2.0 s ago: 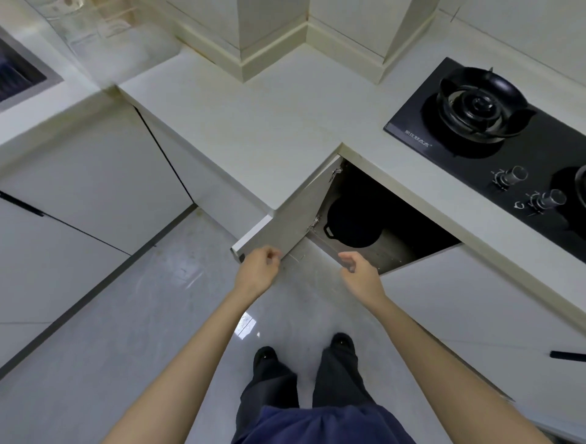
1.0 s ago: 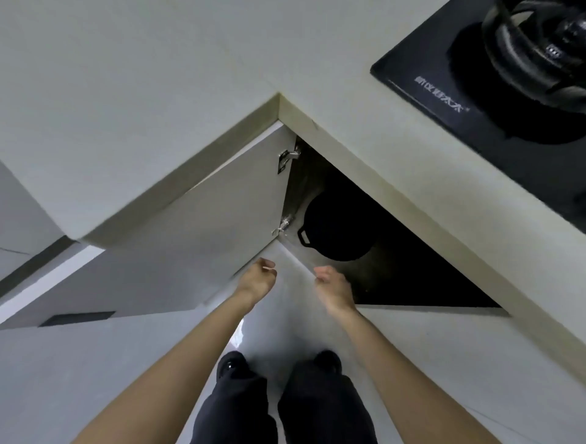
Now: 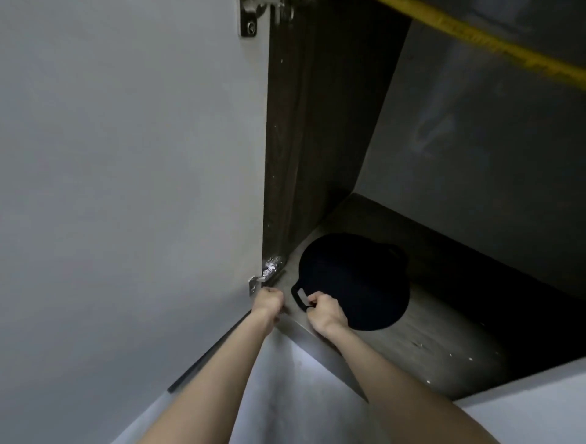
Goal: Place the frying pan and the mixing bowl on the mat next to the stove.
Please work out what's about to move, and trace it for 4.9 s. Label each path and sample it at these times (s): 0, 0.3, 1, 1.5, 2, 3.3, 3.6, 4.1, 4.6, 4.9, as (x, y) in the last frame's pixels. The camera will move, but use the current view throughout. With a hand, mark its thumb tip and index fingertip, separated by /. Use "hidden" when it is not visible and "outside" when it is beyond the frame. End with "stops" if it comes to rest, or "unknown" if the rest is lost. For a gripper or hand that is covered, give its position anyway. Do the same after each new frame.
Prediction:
wide white cabinet door: (133, 192) (133, 192) (133, 192) (133, 192) (133, 192) (133, 192) (133, 192) (133, 192) (135, 298) (150, 295)
flat black two-handled frying pan: (353, 280) (353, 280) (351, 301) (350, 307) (349, 311) hidden hidden hidden hidden hidden
left hand: (278, 296)/(282, 293) (270, 298)/(271, 295) (309, 299)/(310, 313) (314, 313)/(316, 307) (306, 313)/(313, 302) unknown
right hand: (313, 308)/(308, 294) (306, 326)/(301, 294) (328, 359)/(330, 333) (334, 322)/(338, 322) (383, 360)/(351, 324) unknown

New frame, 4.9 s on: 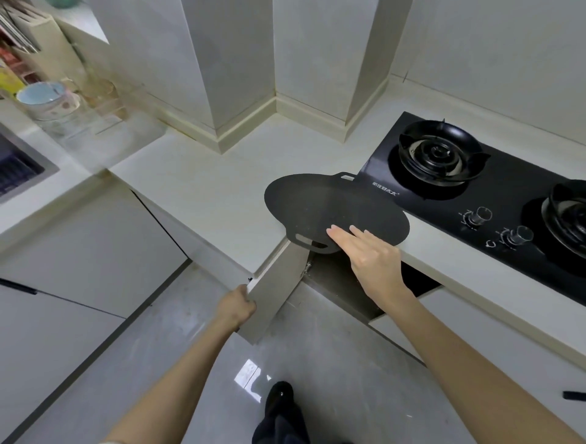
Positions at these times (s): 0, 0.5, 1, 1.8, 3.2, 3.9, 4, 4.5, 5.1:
wide white cabinet door: (275, 288) (314, 297) (341, 268) stops
flat black two-handled frying pan: (336, 211) (401, 252) (541, 285) outside outside outside stops
left hand: (249, 301)/(246, 294) (346, 337)/(340, 315) (474, 277)/(486, 281) outside outside outside outside outside outside
right hand: (358, 234)/(333, 229) (460, 292)/(419, 283) outside outside outside outside outside outside outside

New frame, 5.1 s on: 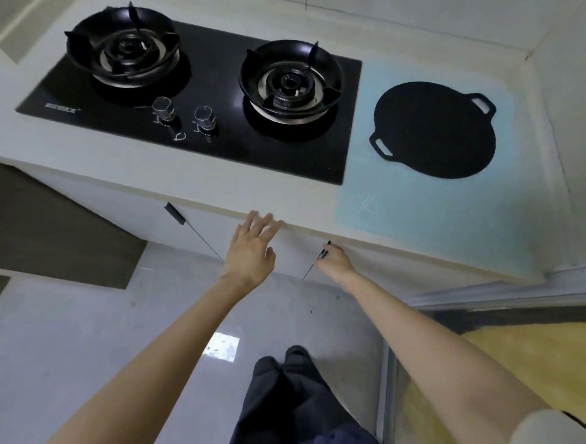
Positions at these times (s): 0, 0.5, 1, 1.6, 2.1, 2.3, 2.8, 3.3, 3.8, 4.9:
narrow white cabinet door: (389, 273) (389, 278) (403, 311) (428, 347) (457, 361) (459, 363) (466, 356) stops
left hand: (267, 246)/(278, 218) (280, 269)/(283, 228) (287, 339)/(301, 302) (365, 424)/(378, 384) outside/(435, 432) outside/(444, 430) (378, 429)/(377, 394) (323, 323)/(326, 309) (327, 292)/(328, 284) (325, 271)/(328, 273)
right hand: (319, 263)/(326, 245) (324, 280)/(331, 271) (329, 354)/(353, 350) outside outside outside outside/(447, 436) (376, 334)/(373, 321) (355, 298)/(353, 289) (337, 265)/(328, 267)

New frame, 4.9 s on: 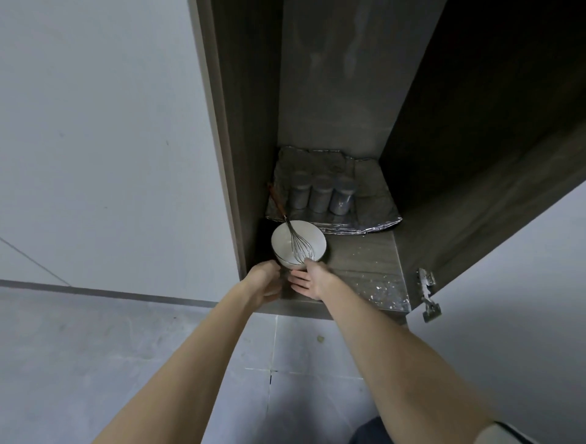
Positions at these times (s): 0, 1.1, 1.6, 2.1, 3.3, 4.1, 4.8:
narrow white cabinet door: (517, 330) (517, 330) (517, 330) (517, 330) (534, 344) (467, 124) outside
white mixing bowl: (299, 244) (348, 271) hidden hidden hidden hidden hidden
wire whisk with orange handle: (289, 224) (314, 236) hidden hidden hidden hidden hidden
left hand: (279, 268)/(285, 270) (326, 246)/(285, 261) unknown
right hand: (304, 261)/(290, 270) (385, 292)/(373, 296) unknown

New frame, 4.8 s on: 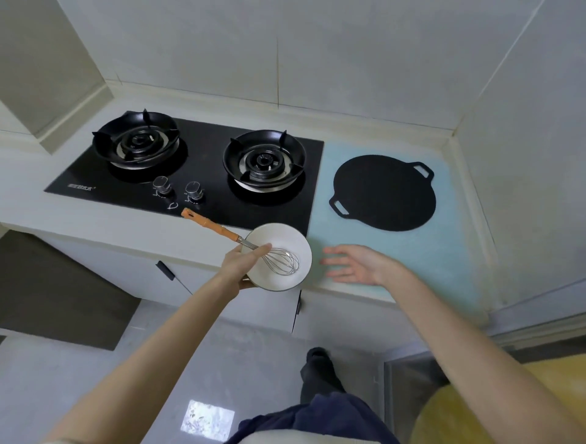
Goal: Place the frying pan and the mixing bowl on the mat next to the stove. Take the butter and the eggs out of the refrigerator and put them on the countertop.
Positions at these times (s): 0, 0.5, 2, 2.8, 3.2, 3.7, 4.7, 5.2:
white mixing bowl: (277, 256) (321, 208) (363, 186) (363, 186) (363, 186) hidden hidden hidden
wire whisk with orange handle: (242, 242) (293, 194) (350, 158) (350, 158) (350, 158) hidden hidden hidden
left hand: (271, 243)/(260, 246) (322, 192)/(312, 200) (341, 168)/(337, 165) (249, 164)/(248, 155) outside unknown
right hand: (329, 251)/(321, 252) (349, 198)/(341, 206) (393, 183)/(395, 181) (303, 169)/(296, 164) (32, 293)/(17, 291) unknown

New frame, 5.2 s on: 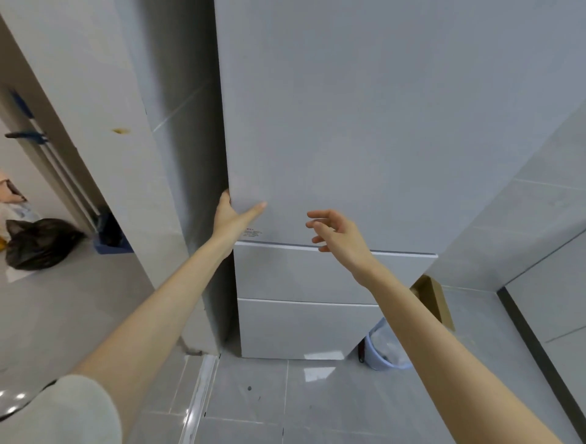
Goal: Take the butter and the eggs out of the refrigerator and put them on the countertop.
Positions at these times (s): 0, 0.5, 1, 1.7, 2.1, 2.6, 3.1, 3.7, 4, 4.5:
white upper refrigerator door: (375, 124) (374, 128) (396, 159) outside outside outside stops
left hand: (265, 205)/(239, 191) (263, 203)/(234, 198) (283, 303)/(231, 273) outside outside outside outside unknown
right hand: (317, 223)/(308, 215) (321, 235)/(311, 225) (374, 296)/(361, 279) outside outside outside outside unknown

